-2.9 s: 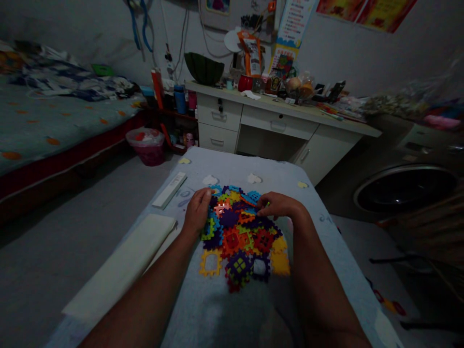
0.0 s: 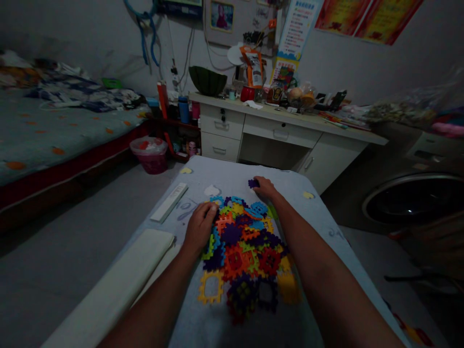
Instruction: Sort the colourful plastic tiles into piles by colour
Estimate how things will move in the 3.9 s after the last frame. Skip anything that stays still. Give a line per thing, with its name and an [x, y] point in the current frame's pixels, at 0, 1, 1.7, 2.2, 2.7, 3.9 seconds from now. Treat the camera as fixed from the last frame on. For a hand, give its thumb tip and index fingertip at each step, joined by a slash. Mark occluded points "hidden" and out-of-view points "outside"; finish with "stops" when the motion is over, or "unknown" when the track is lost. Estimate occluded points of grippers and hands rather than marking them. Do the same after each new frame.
lime green tile: [273, 211] [273, 211] [273, 212] [276, 205] [282, 201] [291, 188]
left hand: [215, 207]/[219, 209] [209, 212]/[214, 213] [209, 218]/[214, 218] [218, 206]/[218, 207] stops
right hand: [254, 189]/[254, 178] [276, 203]/[275, 198] [275, 218]/[272, 208] [277, 208]/[275, 202] [286, 198]/[291, 193] [293, 195]/[292, 190]

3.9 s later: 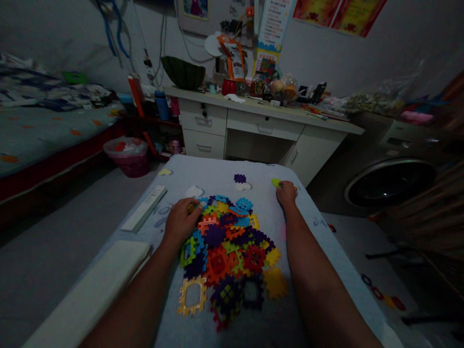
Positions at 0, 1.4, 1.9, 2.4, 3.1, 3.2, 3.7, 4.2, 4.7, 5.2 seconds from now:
purple cut-out tile: hidden hidden hidden [229, 217] [240, 181] [244, 180] [241, 178] stops
right hand: [279, 188]/[278, 184] [239, 211]/[231, 206] [242, 218]/[232, 208] [234, 225]/[227, 218] [246, 180]/[243, 179] [250, 179]/[247, 178] [250, 185]/[245, 176] [250, 195]/[245, 191] [253, 206]/[244, 201] [252, 205]/[248, 202]

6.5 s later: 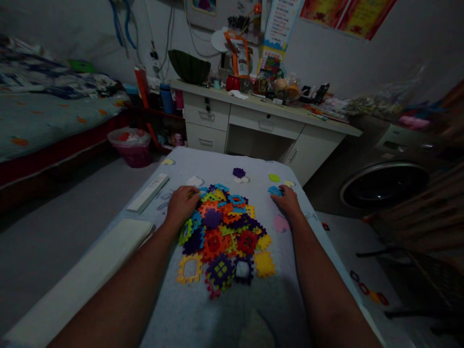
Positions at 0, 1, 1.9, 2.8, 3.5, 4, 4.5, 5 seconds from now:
blue frame tile: [237, 200] [237, 200] [237, 200] [237, 200] [237, 200] [238, 201] [244, 201] [255, 194]
right hand: [274, 195]/[279, 188] [282, 198]/[281, 185] [269, 181]/[269, 180] [275, 198]/[278, 190] [278, 195]/[280, 192] [248, 206]/[238, 199] [248, 206]/[244, 202] [261, 195]/[258, 192]

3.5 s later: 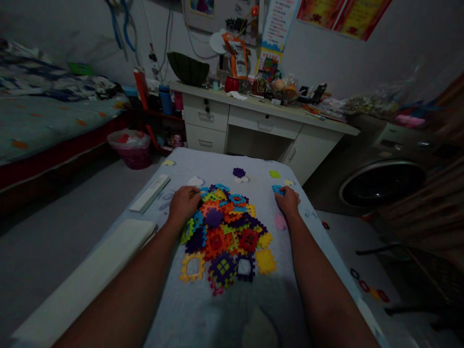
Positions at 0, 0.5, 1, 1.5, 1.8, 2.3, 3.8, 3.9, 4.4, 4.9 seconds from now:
blue frame tile: [239, 199] [239, 200] [245, 200] [255, 193] [288, 184] [280, 189] stops
orange frame tile: hidden hidden hidden [241, 205] [241, 205] [241, 205] [284, 206] [284, 206] [284, 205] [278, 203]
right hand: [277, 194]/[280, 191] [248, 205]/[238, 198] [249, 205]/[244, 201] [261, 194]/[258, 191] [289, 185]/[294, 184] [287, 193]/[288, 188] [287, 203]/[287, 201] [287, 203]/[288, 201] [281, 210]/[286, 203] [274, 203]/[277, 195]

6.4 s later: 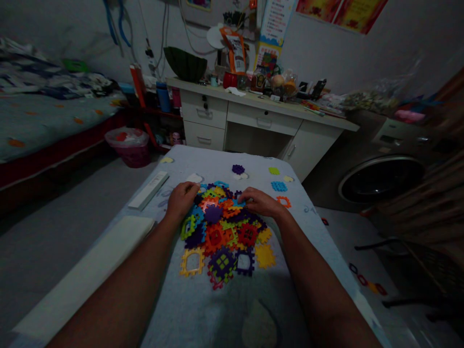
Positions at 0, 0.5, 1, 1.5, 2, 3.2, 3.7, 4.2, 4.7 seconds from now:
solid blue tile: [239, 203] [269, 180] [287, 185] stops
purple frame tile: [239, 195] [239, 195] [239, 195] [239, 195] [243, 197] [245, 170] stops
dark purple tile: hidden hidden hidden hidden hidden hidden [228, 193] [232, 192] [239, 169]
left hand: [199, 185]/[199, 189] [197, 189]/[198, 190] [199, 190]/[199, 190] [188, 189]/[193, 185] [192, 193]/[197, 188] [192, 194]/[196, 189] [192, 193]/[197, 189] [198, 188]/[198, 190] [198, 189]/[199, 190]
right hand: [248, 207]/[239, 204] [275, 182]/[275, 175] [292, 188]/[294, 186] [269, 185]/[267, 183] [249, 200]/[241, 191] [251, 175]/[248, 171] [237, 182]/[232, 177] [233, 188]/[232, 185] [243, 169]/[249, 168]

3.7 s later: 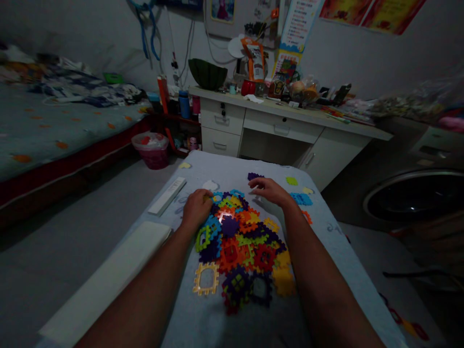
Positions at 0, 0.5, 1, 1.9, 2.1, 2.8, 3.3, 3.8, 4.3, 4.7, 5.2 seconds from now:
dark purple tile: [244, 203] [249, 203] [255, 178] stops
blue frame tile: [237, 194] [237, 194] [237, 194] [237, 194] [237, 194] [291, 186] [291, 196] stops
solid yellow tile: hidden hidden hidden hidden hidden [240, 202] [240, 202] [241, 201] [242, 202] [283, 201] [310, 238]
left hand: [208, 202]/[212, 197] [214, 197]/[214, 198] stops
right hand: [254, 192]/[248, 186] [251, 199]/[249, 196] [260, 179]/[266, 177] [242, 196]/[239, 190] [240, 199]/[238, 193] [287, 190]/[290, 184] [286, 197]/[292, 194] [249, 207]/[241, 200] [248, 208]/[241, 205] [288, 198]/[283, 195] [318, 235]/[312, 232]

